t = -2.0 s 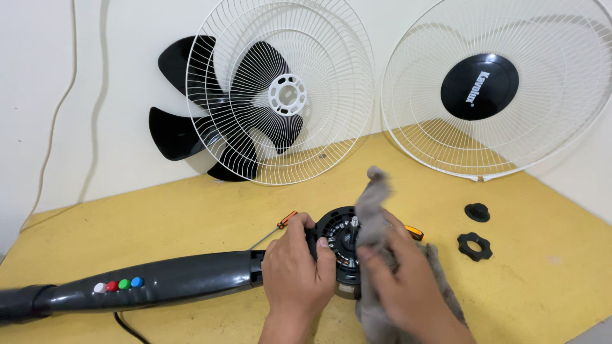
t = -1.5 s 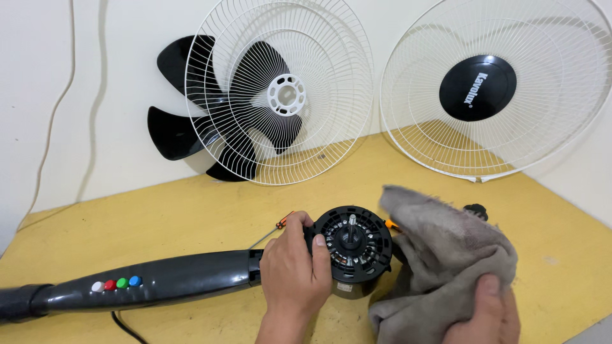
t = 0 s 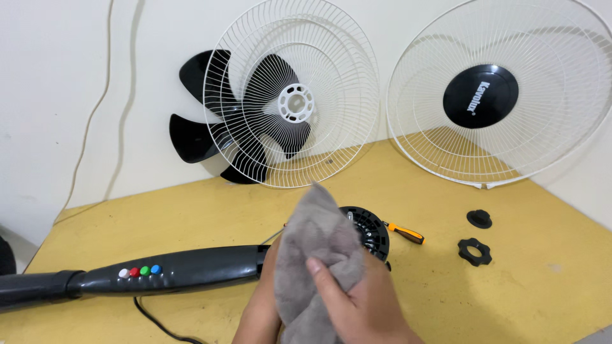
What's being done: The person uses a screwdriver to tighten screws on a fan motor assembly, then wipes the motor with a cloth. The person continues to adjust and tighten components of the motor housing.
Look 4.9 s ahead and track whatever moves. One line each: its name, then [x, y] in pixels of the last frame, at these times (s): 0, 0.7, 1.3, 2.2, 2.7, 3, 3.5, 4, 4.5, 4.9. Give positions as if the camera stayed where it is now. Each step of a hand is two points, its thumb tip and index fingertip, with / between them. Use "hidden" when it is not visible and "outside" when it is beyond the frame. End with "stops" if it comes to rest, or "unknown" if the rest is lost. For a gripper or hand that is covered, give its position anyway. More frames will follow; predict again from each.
gray cloth: [316, 258] [324, 280] [136, 248] [261, 269] [263, 270] [262, 260] [267, 270] [264, 265] [268, 273] [274, 269]
black fan motor assembly with stand pole: [368, 239] [362, 237] [348, 235] [365, 235] [367, 237] [370, 236] [373, 234] [372, 231] [375, 231] [378, 229]
left hand: [325, 239]/[314, 218] [301, 228]/[297, 223] [99, 198]/[95, 174] [340, 245]/[332, 220] [346, 248]/[338, 234] [350, 243]/[342, 203] [350, 240]/[337, 223] [360, 231]/[346, 211] [352, 234]/[336, 198] [359, 226]/[345, 212]
right hand: [315, 267]/[315, 243] [347, 273]/[365, 216] [359, 248]/[362, 220] [365, 246]/[376, 208] [375, 240]/[375, 212] [375, 244]/[376, 214] [376, 243]/[373, 215] stops

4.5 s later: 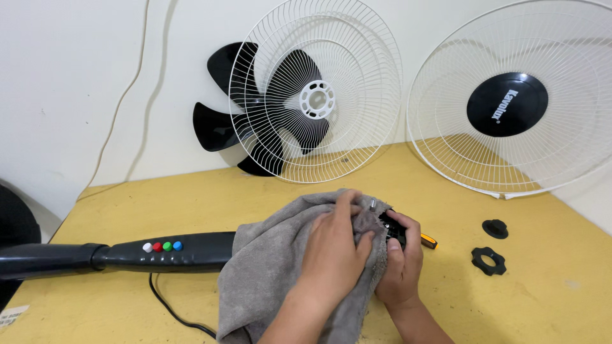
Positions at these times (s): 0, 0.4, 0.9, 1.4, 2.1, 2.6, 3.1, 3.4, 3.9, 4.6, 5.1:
gray cloth: [285, 263] [290, 260] [284, 257] [282, 257] [319, 252] [290, 246] [289, 237] [313, 260] [295, 245] [321, 260] [293, 241]
black fan motor assembly with stand pole: [392, 233] [396, 232] [388, 234] [387, 233] [368, 240] [386, 235] [390, 228] [386, 231] [391, 227] stops
left hand: [370, 233]/[357, 196] [377, 226]/[364, 211] [363, 234]/[355, 217] [365, 241]/[351, 214] [312, 195]/[323, 193] [380, 232]/[364, 207] [374, 232]/[365, 203] [367, 236]/[371, 209] [381, 218]/[367, 196] [372, 237]/[370, 213] [384, 221]/[369, 200]

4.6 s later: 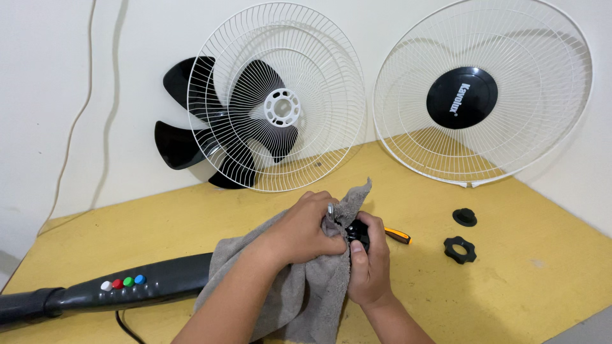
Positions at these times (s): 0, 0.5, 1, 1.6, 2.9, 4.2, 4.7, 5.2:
gray cloth: [292, 275] [260, 259] [293, 284] [258, 267] [255, 265] [259, 268] [254, 269] [280, 279]
left hand: [340, 245]/[337, 220] [350, 227]/[335, 206] [335, 240]/[335, 213] [329, 246]/[316, 235] [338, 233]/[320, 215] [335, 228]/[320, 222] [323, 224]/[314, 210] [321, 221]/[323, 211]

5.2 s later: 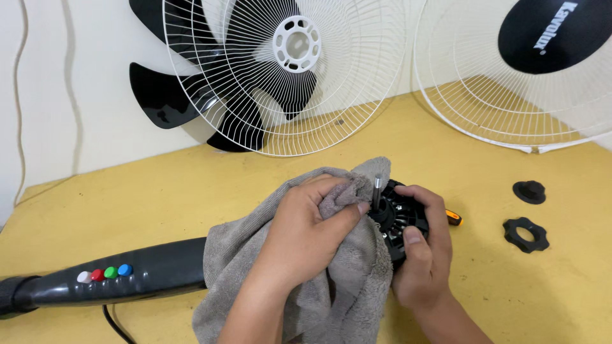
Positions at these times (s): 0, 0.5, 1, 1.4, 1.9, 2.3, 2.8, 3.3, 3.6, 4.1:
gray cloth: [306, 285] [315, 277] [315, 277] [315, 281] [319, 282] [315, 283] [263, 258] [300, 242] [255, 268] [293, 282]
black fan motor assembly with stand pole: [394, 220] [392, 221] [394, 221] [393, 221] [394, 222] [387, 221] [390, 219] [375, 232] [384, 237] [382, 240]
left hand: [362, 209]/[364, 194] [353, 193]/[346, 178] [356, 217]/[360, 206] [364, 205]/[363, 190] [365, 204]/[358, 188] [335, 204]/[346, 177] [367, 248]/[340, 202] [289, 191]/[282, 175] [373, 208]/[333, 205] [344, 185]/[338, 201]

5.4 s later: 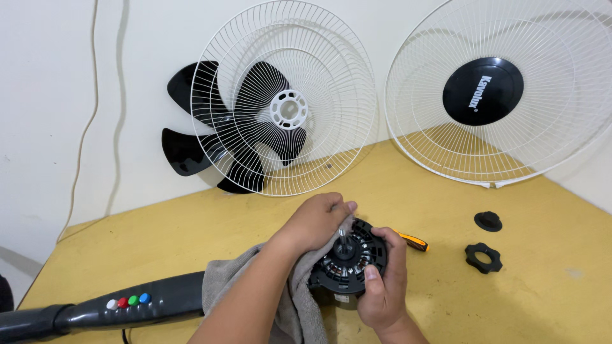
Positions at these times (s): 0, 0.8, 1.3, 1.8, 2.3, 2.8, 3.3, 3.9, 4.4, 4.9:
gray cloth: [292, 287] [269, 292] [210, 314] [214, 304] [215, 300] [206, 303] [191, 304] [178, 314] [170, 318] [170, 304]
black fan motor assembly with stand pole: [348, 260] [352, 258] [352, 260] [347, 253] [342, 248] [343, 251] [340, 247] [345, 247] [343, 248] [358, 252]
left hand: [353, 203]/[339, 220] [230, 212]/[235, 218] [341, 298]/[319, 236] [346, 296]/[292, 236] [344, 290]/[286, 234] [321, 289]/[280, 240] [278, 295]/[267, 247] [254, 301]/[253, 247] [265, 290]/[251, 252] [269, 299]/[261, 259]
right hand: [368, 268]/[378, 229] [380, 263]/[384, 229] [380, 262]/[383, 230] [376, 256]/[379, 222] [409, 247]/[419, 231] [410, 251]/[415, 237] [408, 248]/[416, 232] [407, 268]/[414, 254] [419, 266]/[417, 259] [313, 223]/[300, 210]

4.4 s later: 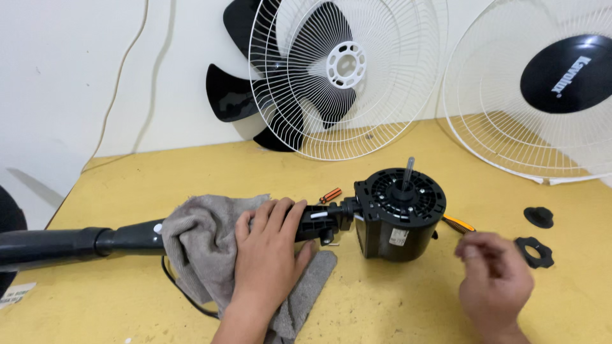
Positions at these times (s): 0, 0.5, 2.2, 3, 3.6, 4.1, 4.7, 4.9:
gray cloth: [215, 253] [213, 241] [220, 249] [233, 257] [240, 252] [246, 243] [244, 234] [244, 235]
black fan motor assembly with stand pole: [400, 212] [414, 220] [396, 205] [419, 244] [409, 217] [402, 214] [390, 213] [389, 213]
screwdriver with red-orange and black striped handle: [324, 199] [324, 199] hidden [472, 212] [486, 180] [394, 152] [379, 160] [378, 161]
left hand: [308, 244]/[301, 202] [308, 255]/[306, 213] [338, 236]/[311, 196] [353, 278]/[326, 226] [366, 265]/[337, 214] [363, 257]/[336, 205] [357, 251]/[342, 209] [358, 250]/[345, 211]
right hand: [471, 246]/[471, 238] [354, 189]/[341, 175] unknown

